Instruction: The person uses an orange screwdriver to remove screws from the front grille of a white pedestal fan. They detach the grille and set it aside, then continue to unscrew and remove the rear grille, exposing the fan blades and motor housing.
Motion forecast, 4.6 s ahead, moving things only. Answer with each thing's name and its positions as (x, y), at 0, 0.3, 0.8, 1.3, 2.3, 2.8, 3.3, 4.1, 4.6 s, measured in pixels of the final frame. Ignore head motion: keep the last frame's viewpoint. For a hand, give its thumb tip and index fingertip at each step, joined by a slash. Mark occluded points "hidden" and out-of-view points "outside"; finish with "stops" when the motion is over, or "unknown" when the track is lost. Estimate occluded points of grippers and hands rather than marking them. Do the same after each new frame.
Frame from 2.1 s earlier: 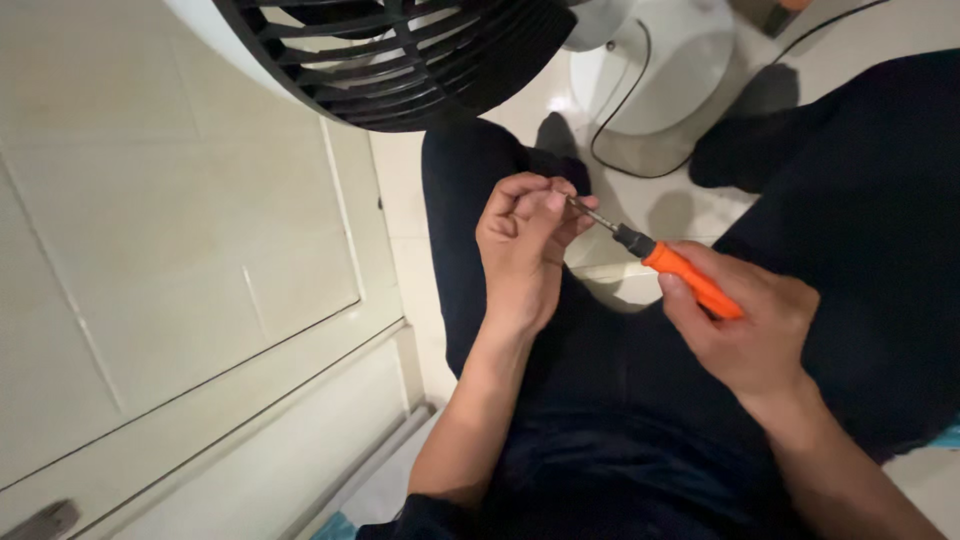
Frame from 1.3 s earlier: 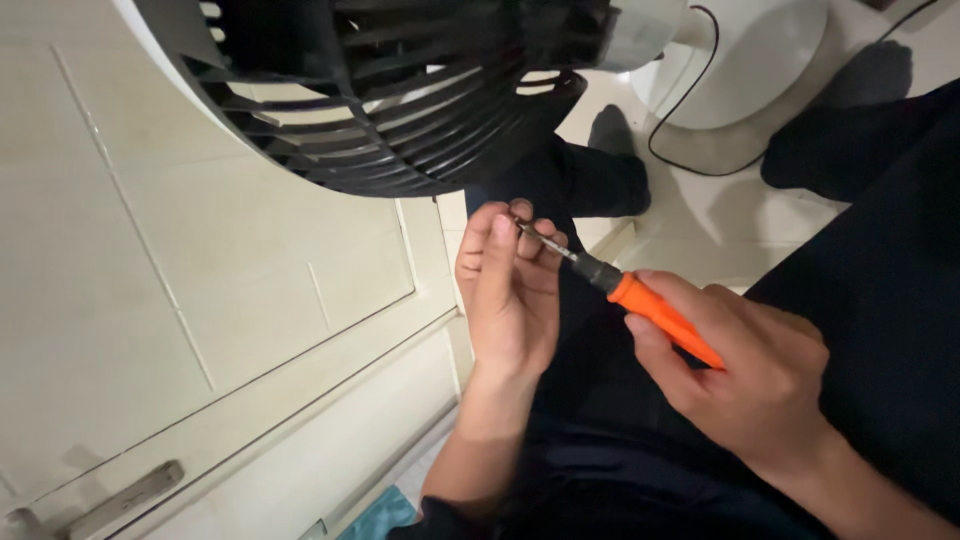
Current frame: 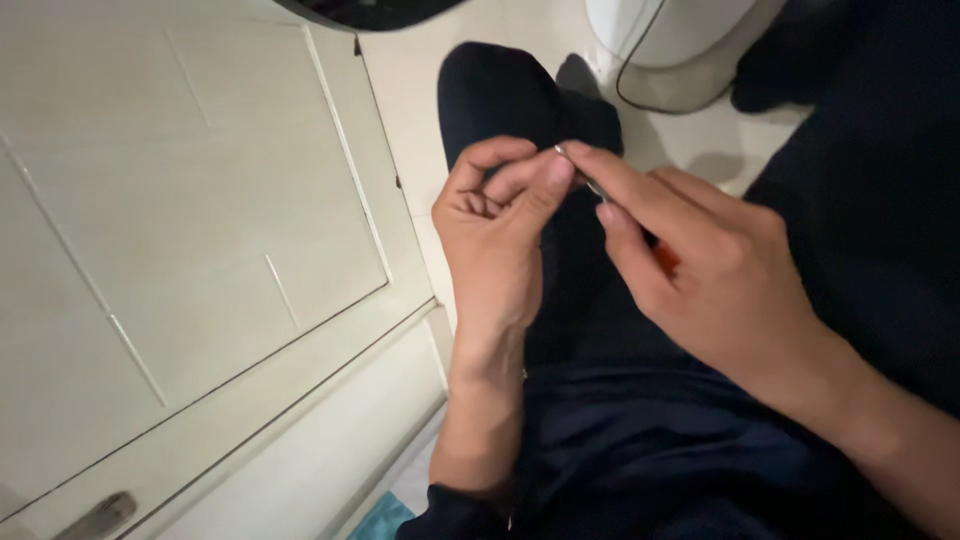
orange-handled screwdriver: (654, 247) (661, 236) (593, 148) (550, 104) (551, 105) (557, 78) (579, 33) (584, 42) (588, 48)
white pedestal fan with black grille: (375, 10) (375, 10) (375, 10) (375, 10) (375, 10) (375, 10) (375, 10) outside outside
small metal screw: (559, 150) (547, 133) (458, 54) (440, 29) hidden hidden hidden hidden hidden
left hand: (553, 170)/(528, 146) (542, 157)/(527, 139) (460, 82)/(440, 84) (444, 57)/(444, 69) (444, 50)/(443, 57) (445, 49)/(443, 56) (423, 6)/outside (467, 59)/outside (461, 77)/outside
right hand: (602, 212)/(580, 153) (600, 196)/(571, 135) (593, 200)/(599, 70) (611, 141)/(595, 89) (603, 141)/(596, 88) (605, 106)/(602, 65) (647, 38)/(618, 11) (610, 54)/(623, 46) (614, 94)/(646, 38)

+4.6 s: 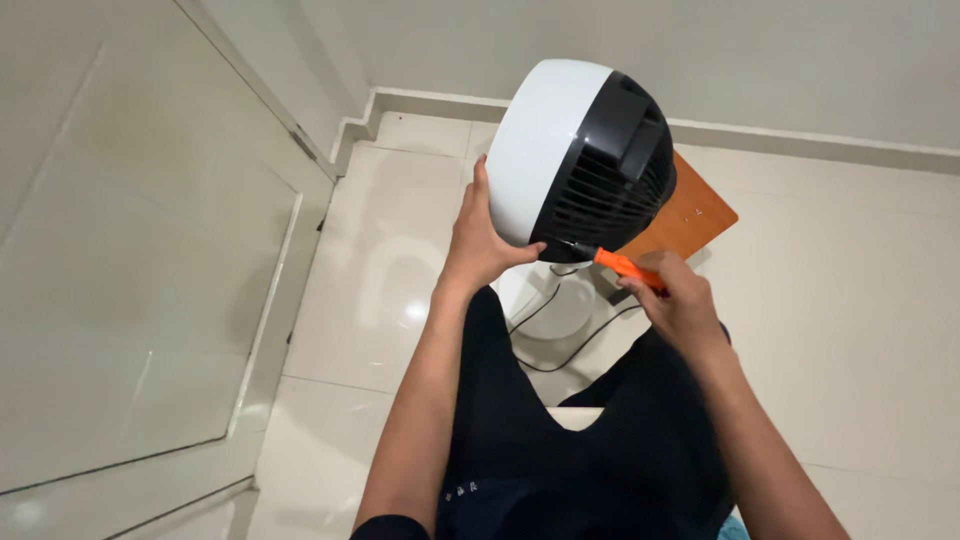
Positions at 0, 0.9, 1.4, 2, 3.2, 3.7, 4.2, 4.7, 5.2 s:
orange-handled screwdriver: (612, 261) (599, 272) (590, 277) (591, 274) (585, 250) (601, 255) stops
white pedestal fan with black grille: (581, 162) (588, 156) (586, 153) (581, 153) (549, 148) (579, 164) (594, 152) stops
left hand: (544, 249)/(479, 151) (542, 255)/(486, 155) (539, 252)/(476, 151) (533, 257)/(470, 159) (538, 242)/(459, 156) (553, 239)/(470, 159) (543, 243)/(476, 158) (539, 239)/(485, 154) (547, 242)/(488, 155)
right hand: (620, 282)/(636, 266) (616, 270)/(607, 292) (586, 307)/(608, 278) (607, 272)/(592, 293) (606, 246)/(608, 257) (609, 272)/(616, 249) (612, 254)/(607, 264) (607, 262)/(610, 253) (612, 251)/(624, 246)

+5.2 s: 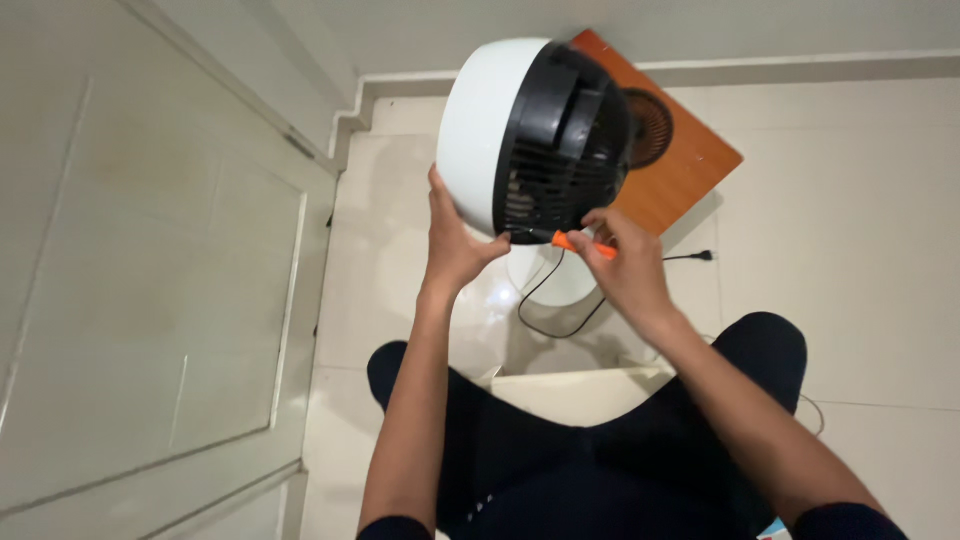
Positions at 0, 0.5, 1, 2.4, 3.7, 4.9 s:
orange-handled screwdriver: (566, 240) (567, 237) (555, 232) (550, 240) (539, 236) (542, 240)
white pedestal fan with black grille: (534, 143) (533, 137) (528, 140) (524, 138) (513, 146) (517, 147)
left hand: (510, 237)/(434, 158) (510, 235)/(436, 163) (506, 231)/(435, 158) (498, 229)/(426, 158) (500, 235)/(412, 164) (499, 237)/(414, 164)
right hand: (574, 239)/(587, 232) (575, 255)/(577, 237) (569, 233)/(566, 247) (557, 249)/(575, 238) (545, 229)/(556, 242) (537, 248)/(543, 233)

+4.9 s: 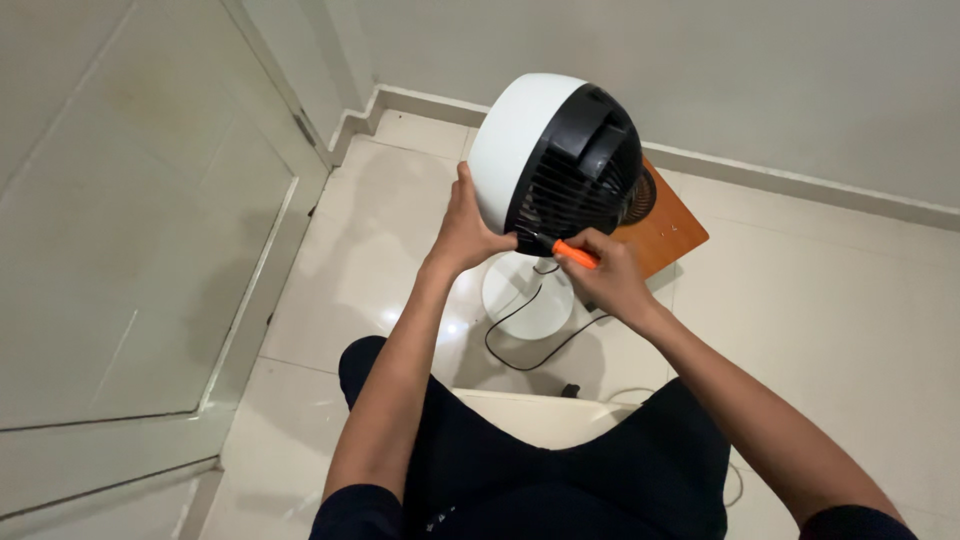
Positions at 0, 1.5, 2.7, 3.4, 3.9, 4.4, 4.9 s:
orange-handled screwdriver: (564, 249) (616, 348) (563, 236) (563, 236) (549, 243) stops
white pedestal fan with black grille: (555, 165) (535, 147) (503, 146) (488, 136) (465, 143) (490, 141) (471, 149)
left hand: (521, 242)/(457, 159) (524, 238)/(456, 184) (500, 227)/(465, 172) (457, 214)/(452, 204) (422, 162)/(387, 104) (442, 105)/(423, 61) (401, 106)/(389, 94)
right hand: (558, 255)/(566, 244) (599, 348)/(601, 347) (536, 246)/(569, 204) (536, 242)/(566, 201) (523, 253)/(554, 207) (522, 257)/(547, 209) (530, 265)/(545, 212)

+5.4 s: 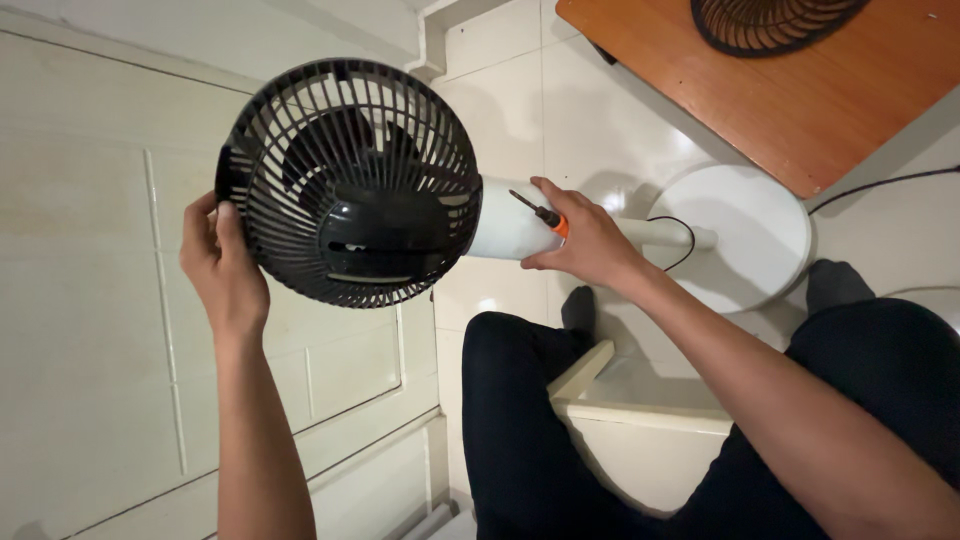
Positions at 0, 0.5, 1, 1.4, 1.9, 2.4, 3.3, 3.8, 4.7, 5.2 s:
orange-handled screwdriver: (554, 220) (552, 221) (574, 225) (590, 225) (577, 229) (581, 153) (776, 197) (810, 258) (876, 236) (865, 232)
white pedestal fan with black grille: (351, 185) (346, 173) (362, 172) (371, 175) (326, 211) (285, 183) (456, 183) (543, 178) (589, 179) (602, 175)
left hand: (223, 204)/(232, 195) (212, 187)/(230, 192) (345, 294)/(286, 226) (347, 279)/(331, 243) (345, 304)/(303, 281) (308, 292)/(257, 269) (483, 310)/(475, 260) (542, 302)/(550, 269) (557, 290)/(569, 259) (676, 323)/(677, 293)
right hand: (527, 270)/(534, 176) (522, 267)/(541, 175) (532, 269)/(551, 179) (542, 271)/(555, 187) (527, 286)/(528, 181) (524, 236)/(516, 107) (694, 298)/(712, 178) (717, 319)/(760, 210) (799, 307)/(798, 224) (791, 299)/(799, 225)

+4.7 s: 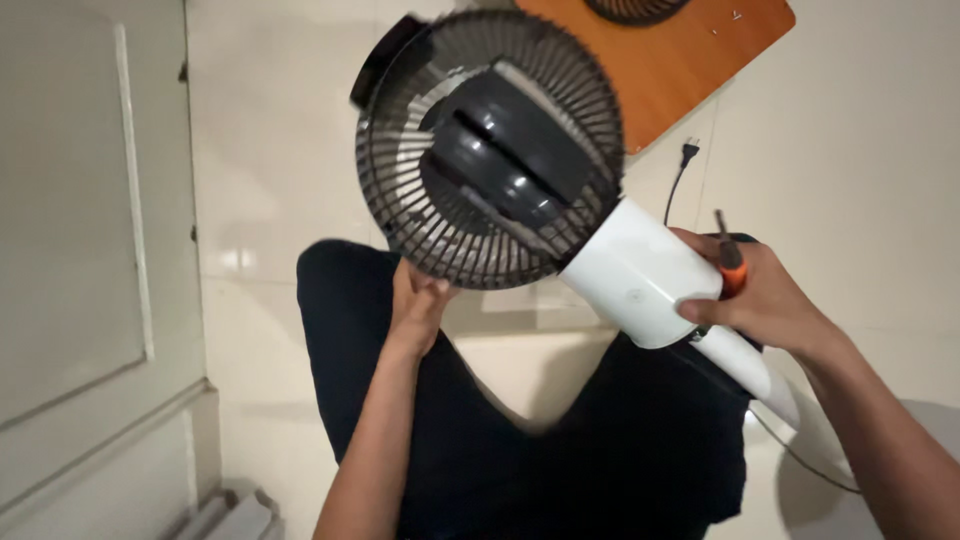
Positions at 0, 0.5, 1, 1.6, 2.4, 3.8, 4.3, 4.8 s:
orange-handled screwdriver: (732, 262) (723, 258) (733, 240) (746, 22) (714, 212) (715, 214) (718, 223) (692, 224)
white pedestal fan with black grille: (490, 153) (498, 150) (496, 161) (521, 191) (487, 161) (483, 179) (473, 176) (472, 187)
left hand: (442, 276)/(433, 233) (567, 317)/(546, 280) (631, 287)/(600, 254) (645, 336)/(596, 267) (644, 316)/(576, 259) (509, 318)/(465, 277) (508, 320)/(464, 277) (417, 322)/(413, 278)
right hand: (679, 312)/(667, 239) (670, 304)/(664, 238) (692, 251)/(682, 216) (726, 36)/(737, 32) (671, 218)/(665, 217) (677, 213)/(672, 217) (679, 221)/(679, 220) (652, 224)/(651, 222)

